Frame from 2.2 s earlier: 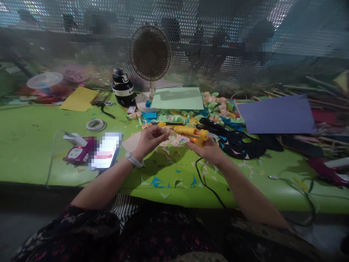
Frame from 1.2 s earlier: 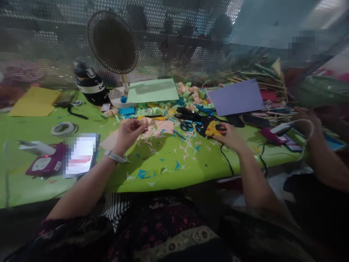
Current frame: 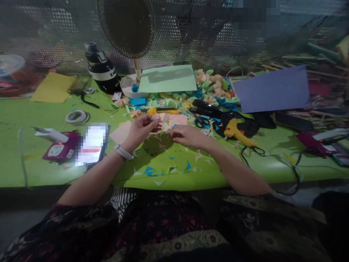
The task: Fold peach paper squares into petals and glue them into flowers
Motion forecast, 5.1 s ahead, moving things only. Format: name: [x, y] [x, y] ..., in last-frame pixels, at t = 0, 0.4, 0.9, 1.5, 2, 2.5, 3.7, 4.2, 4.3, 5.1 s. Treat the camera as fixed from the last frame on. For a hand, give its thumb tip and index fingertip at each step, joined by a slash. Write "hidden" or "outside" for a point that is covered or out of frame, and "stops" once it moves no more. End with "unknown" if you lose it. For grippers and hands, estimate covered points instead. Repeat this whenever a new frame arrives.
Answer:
left hand: [163, 121]/[157, 123] [168, 130]/[162, 123] [169, 131]/[161, 125] [169, 130]/[161, 124] [169, 130]/[162, 125] [168, 130]/[166, 130] [167, 134]/[169, 132] [167, 134]/[168, 133] [167, 134]/[169, 134] [166, 131]/[167, 128]
right hand: [174, 139]/[173, 140] [172, 132]/[172, 132] [171, 132]/[171, 131] [169, 132]/[171, 131] [169, 132]/[173, 132] [172, 127]/[177, 129] [174, 126]/[178, 130] [174, 127]/[178, 130] [173, 128]/[176, 130] [175, 130]/[176, 125]

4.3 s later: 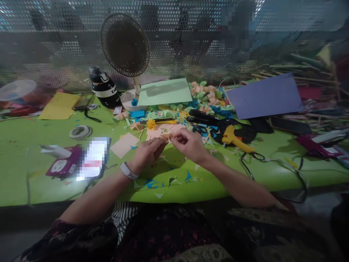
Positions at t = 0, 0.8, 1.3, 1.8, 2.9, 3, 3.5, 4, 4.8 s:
left hand: [165, 145]/[167, 144] [163, 142]/[165, 139] [163, 144]/[165, 141] [163, 144]/[165, 140] [164, 145]/[167, 141] [165, 145]/[167, 142] [163, 144]/[165, 142] [158, 140]/[162, 136] [158, 134]/[156, 140]
right hand: [171, 139]/[174, 140] [172, 140]/[173, 136] [175, 138]/[175, 131] [174, 140]/[174, 131] [173, 140]/[174, 130] [173, 139]/[174, 130] [173, 139]/[174, 129] [174, 134]/[174, 135] [171, 137]/[171, 136]

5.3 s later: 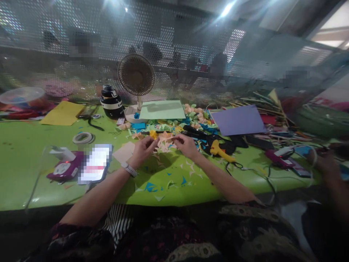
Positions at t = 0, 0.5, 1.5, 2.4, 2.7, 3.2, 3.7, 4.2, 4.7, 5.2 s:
folded peach paper petal: [171, 140] [195, 125] hidden hidden hidden hidden hidden hidden hidden hidden
peach paper piece: hidden hidden [154, 145] [159, 140] [161, 143] stops
thin wooden stick: [160, 142] [161, 142] [169, 162] [159, 150] hidden hidden hidden [162, 151] hidden hidden
left hand: [159, 140]/[156, 146] [160, 143]/[156, 149] [170, 163]/[162, 167] [163, 144]/[162, 139] [165, 146]/[163, 143] [164, 145]/[163, 144] [163, 143]/[163, 145] [163, 143]/[163, 145] [162, 143]/[163, 141] [163, 143]/[158, 131]
right hand: [173, 140]/[172, 140] [196, 123]/[198, 127] [156, 148]/[157, 145] [167, 145]/[163, 145] [168, 147]/[166, 148] [168, 147]/[168, 148] [168, 146]/[168, 148] [168, 146]/[168, 148] [170, 145]/[172, 147] [162, 147]/[163, 152]

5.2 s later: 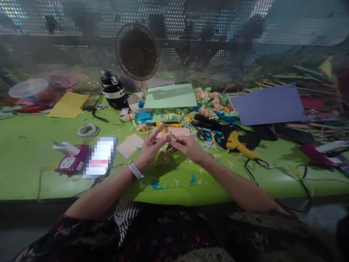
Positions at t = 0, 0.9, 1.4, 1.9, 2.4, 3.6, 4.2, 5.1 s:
peach paper piece: [168, 138] [172, 138] [170, 140] [176, 154] [177, 157] stops
peach paper piece: hidden hidden hidden hidden [183, 134] [183, 134] [176, 134] [167, 137]
left hand: [169, 137]/[164, 123] [168, 138]/[163, 128] [173, 143]/[170, 133] [164, 137]/[161, 129] [164, 136]/[161, 130] [167, 139]/[165, 137] [169, 142]/[170, 128] [167, 138]/[171, 139]
right hand: [167, 143]/[169, 147] [175, 143]/[178, 147] [173, 145]/[178, 148] [178, 153]/[187, 155] [191, 141]/[190, 137] [185, 130]/[186, 134] [179, 140]/[172, 137] [174, 140]/[174, 140]

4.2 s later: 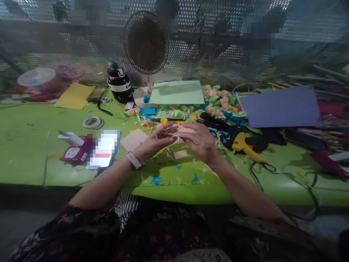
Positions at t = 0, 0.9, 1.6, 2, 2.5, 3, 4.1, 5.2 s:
peach paper piece: [182, 131] [172, 134] [171, 134] [171, 134] [171, 133] [178, 133] [173, 137] [178, 126]
left hand: [174, 139]/[176, 125] [173, 134]/[176, 136] [173, 134]/[177, 136] [174, 134]/[178, 135] [173, 133]/[174, 121] [176, 136]/[172, 124] [177, 144]/[174, 127] [166, 125]/[165, 120]
right hand: [184, 137]/[177, 134] [179, 137]/[179, 138] [180, 136]/[181, 139] [179, 136]/[182, 138] [174, 137]/[174, 141] [176, 138]/[176, 139] [178, 145]/[183, 147] [180, 137]/[181, 139]

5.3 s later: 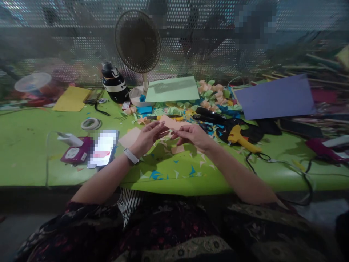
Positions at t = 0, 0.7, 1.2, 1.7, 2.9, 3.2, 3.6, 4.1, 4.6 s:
peach paper piece: [171, 124] [171, 132] [170, 132] [172, 133] [176, 134] stops
thin wooden stick: [165, 132] [162, 142] hidden hidden [170, 139] hidden hidden hidden hidden
left hand: [164, 123]/[163, 124] [170, 134]/[165, 137] [173, 135]/[171, 139] [171, 133]/[176, 136] [178, 142]/[174, 141] [178, 138]/[173, 144] stops
right hand: [173, 133]/[174, 135] [175, 139]/[169, 137] [172, 131]/[174, 135] [173, 132]/[176, 134] [175, 128]/[176, 131] [173, 129]/[175, 133] [177, 125]/[177, 129] [184, 125]/[181, 128] [175, 130]/[178, 134]

